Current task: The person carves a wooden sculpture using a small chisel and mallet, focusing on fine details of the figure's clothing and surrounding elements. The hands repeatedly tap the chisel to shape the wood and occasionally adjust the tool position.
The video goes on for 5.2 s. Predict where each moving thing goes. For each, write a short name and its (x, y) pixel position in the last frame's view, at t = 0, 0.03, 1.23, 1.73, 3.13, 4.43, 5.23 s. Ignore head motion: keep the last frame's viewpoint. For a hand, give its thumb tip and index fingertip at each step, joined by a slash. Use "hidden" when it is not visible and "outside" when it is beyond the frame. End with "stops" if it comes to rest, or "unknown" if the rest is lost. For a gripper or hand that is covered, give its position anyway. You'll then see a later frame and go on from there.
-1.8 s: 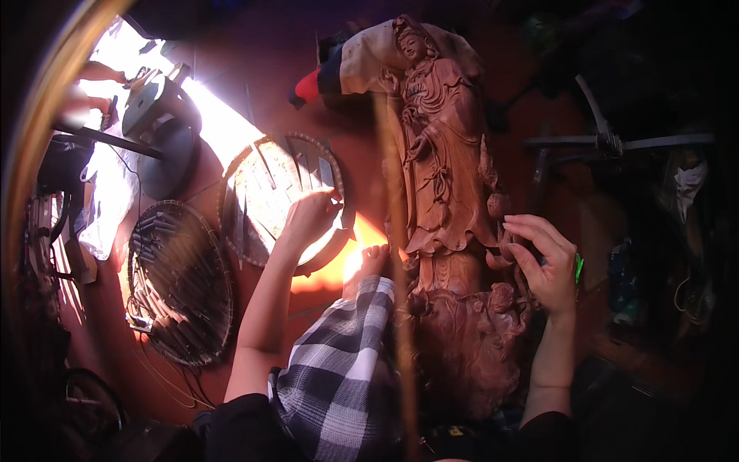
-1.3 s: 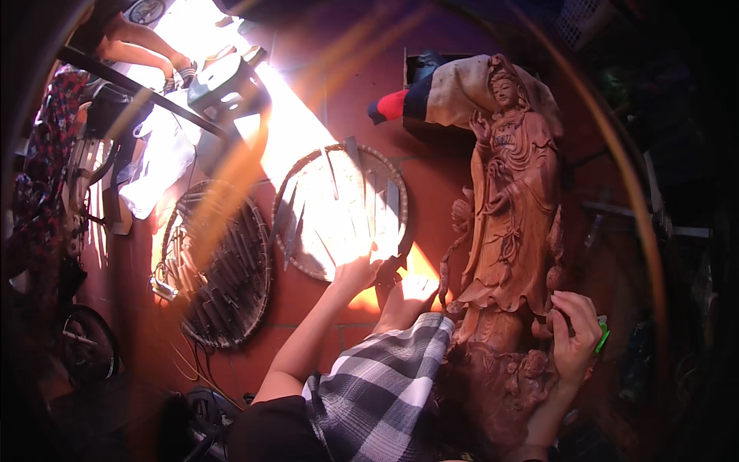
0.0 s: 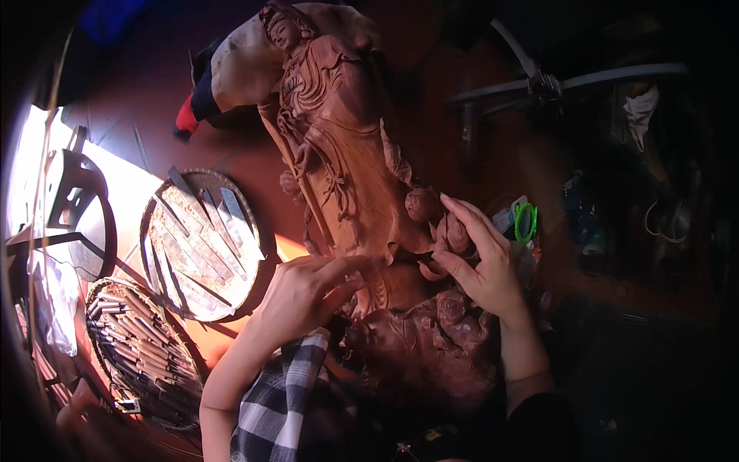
flat steel carving blade: hidden hidden (181, 278) (178, 276) (371, 252) (368, 177) (372, 193)
left hand: (357, 291)/(367, 265) (358, 288)/(368, 260) (259, 285)/(255, 280) (204, 291)/(201, 301) (349, 275)/(356, 266) (350, 206)/(364, 166) (354, 239)/(364, 191)
right hand: (436, 256)/(447, 197) (437, 256)/(449, 197) (466, 232)/(469, 184) (464, 233)/(465, 187) (347, 353)/(332, 341) (356, 281)/(365, 275) (361, 286)/(365, 282)

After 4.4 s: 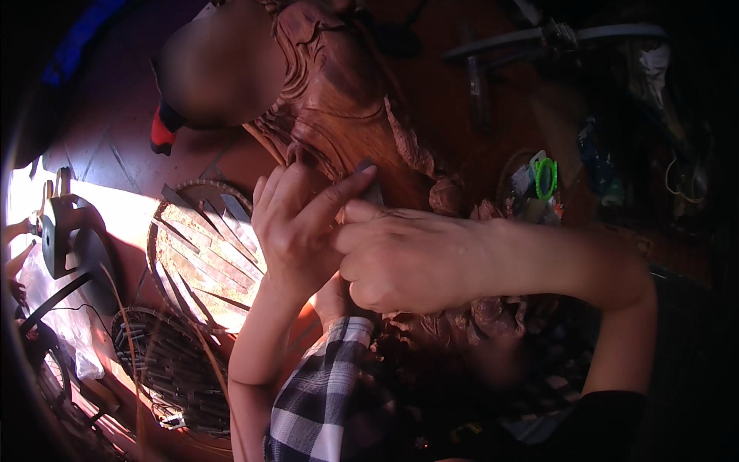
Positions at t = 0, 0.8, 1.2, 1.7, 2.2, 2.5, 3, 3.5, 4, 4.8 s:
flat steel carving blade: (372, 194) (381, 213) (378, 200) (389, 234) (375, 195) (377, 194) (389, 236) (391, 239) (381, 213) (393, 249)
left hand: (356, 216)/(364, 172) (368, 253)/(370, 201) (375, 256)/(369, 199) (377, 267)/(374, 221) (371, 244)/(368, 198) (368, 237)/(364, 191) (377, 264)/(374, 217) (374, 265)/(374, 222) (374, 256)/(369, 207) (374, 285)/(387, 233)
right hand: (377, 302)/(385, 294) (384, 307)/(387, 300) (386, 311)/(394, 300) (382, 325)/(388, 316) (368, 319)/(380, 311) (366, 314)/(377, 306) (379, 328)/(391, 317) (377, 329)/(388, 320) (364, 321)/(382, 306) (401, 331)/(414, 322)

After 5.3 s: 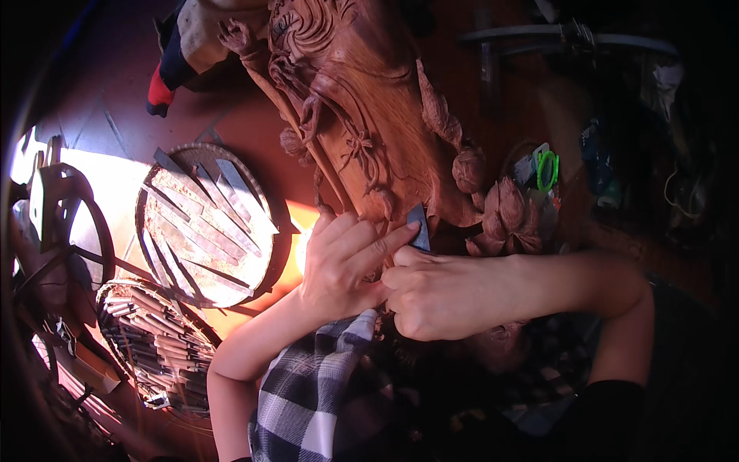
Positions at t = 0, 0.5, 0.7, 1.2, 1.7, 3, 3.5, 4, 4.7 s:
flat steel carving blade: (419, 233) (417, 237) (409, 210) (401, 190) (411, 222) (396, 173) (406, 195) (416, 216) (398, 189)
left hand: (386, 268)/(409, 218) (392, 269)/(416, 217) (390, 262)/(414, 210) (385, 245)/(400, 195) (383, 239)/(398, 198) (383, 218)/(396, 183) (392, 232)/(406, 203) (393, 232)/(405, 204) (391, 238)/(403, 204)
right hand: (411, 316)/(422, 307) (418, 318)/(424, 310) (411, 320)/(417, 311) (394, 317)/(399, 308) (394, 317)/(408, 303) (373, 301)/(386, 292) (379, 314)/(392, 305) (385, 315)/(400, 302) (400, 306)/(405, 298)

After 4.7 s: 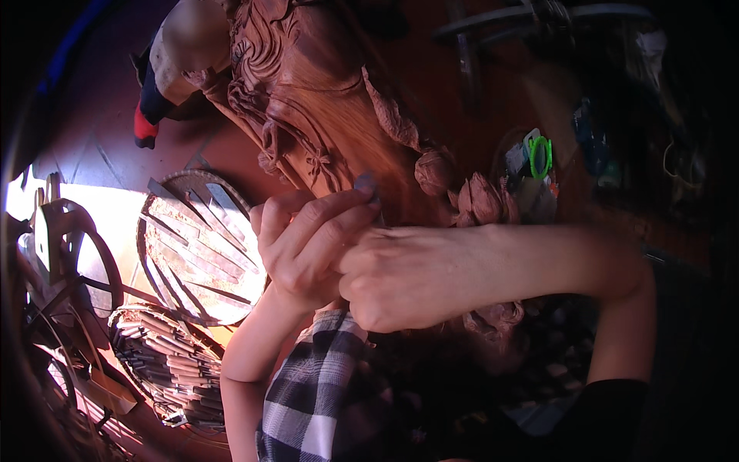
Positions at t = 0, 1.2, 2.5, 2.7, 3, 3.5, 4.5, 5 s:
flat steel carving blade: (369, 201) (385, 233) (384, 233) (390, 248) (377, 235) (384, 243) (381, 222) (384, 240)
left hand: (368, 250)/(373, 216) (370, 276)/(379, 236) (369, 281)/(374, 236) (371, 276)/(378, 236) (367, 262)/(373, 229) (372, 267)/(378, 235) (366, 251)/(370, 215) (371, 262)/(373, 231)
right hand: (385, 315)/(389, 307) (393, 331)/(397, 322) (376, 336)/(378, 329) (377, 345)/(386, 333) (372, 343)/(382, 333) (375, 336)/(378, 330) (377, 323)/(387, 315) (383, 332)/(389, 321)

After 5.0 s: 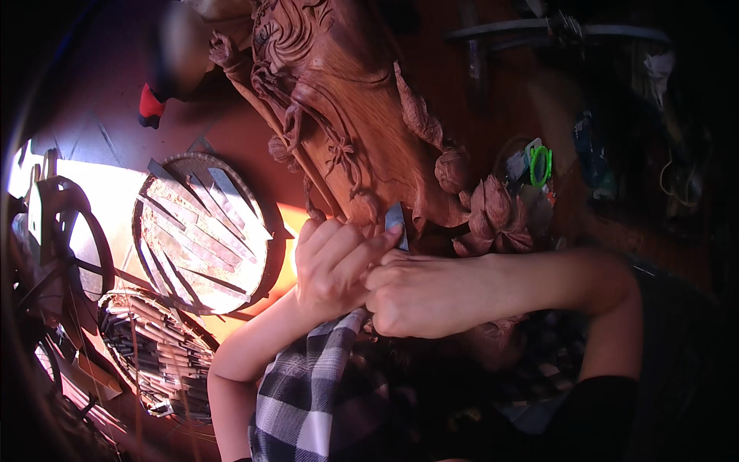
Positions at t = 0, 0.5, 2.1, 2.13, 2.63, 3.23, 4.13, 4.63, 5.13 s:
flat steel carving blade: (396, 230) (387, 179) (399, 226) (399, 217) (398, 238) (398, 223) (397, 222) (392, 212) (387, 228)
left hand: (381, 251)/(386, 220) (374, 232)/(384, 191) (375, 265)/(390, 219) (376, 264)/(391, 219) (374, 269)/(388, 224) (377, 271)/(389, 228) (383, 263)/(392, 218) (377, 264)/(386, 219) (393, 269)/(387, 239)
right hand: (388, 323)/(395, 312) (386, 305)/(390, 301) (397, 329)/(404, 319) (397, 329)/(404, 318) (392, 333)/(396, 328) (391, 335)/(399, 326) (391, 326)/(397, 318) (388, 329)/(393, 319) (371, 356)/(381, 339)

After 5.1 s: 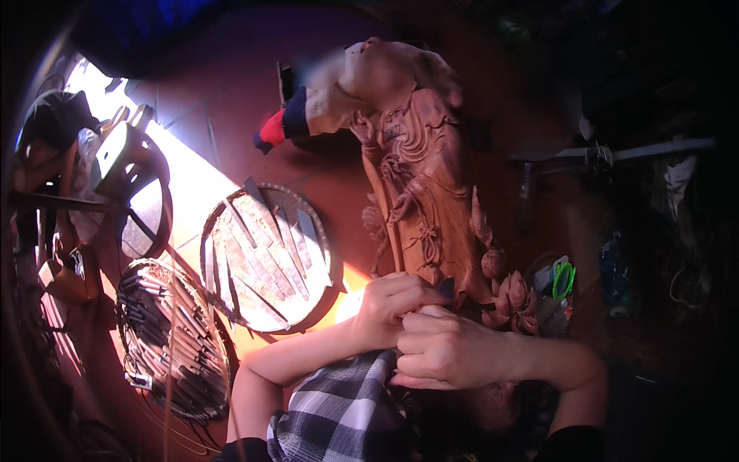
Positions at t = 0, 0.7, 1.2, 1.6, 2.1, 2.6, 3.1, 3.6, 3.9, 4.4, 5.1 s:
flat steel carving blade: (445, 293) hidden hidden (442, 291) (444, 293) (457, 280) (453, 281) (452, 293) stops
left hand: (438, 325)/(443, 300) (443, 317)/(440, 298) (440, 315)/(436, 295) (432, 316)/(437, 295) (428, 308)/(437, 285) (434, 296)/(444, 275) (436, 295)/(448, 273) (436, 310)/(450, 287) (437, 302)/(452, 283) (438, 303)/(454, 282) (436, 317)/(451, 296)
right hand: (405, 383)/(417, 371) (416, 362)/(399, 354) (410, 360)/(417, 348) (405, 363)/(407, 351) (394, 361)/(405, 349) (400, 340)/(413, 336) (408, 350)/(422, 343) (416, 360)/(429, 353) (420, 355)/(429, 350) (421, 354)/(436, 349) (418, 367)/(425, 365)

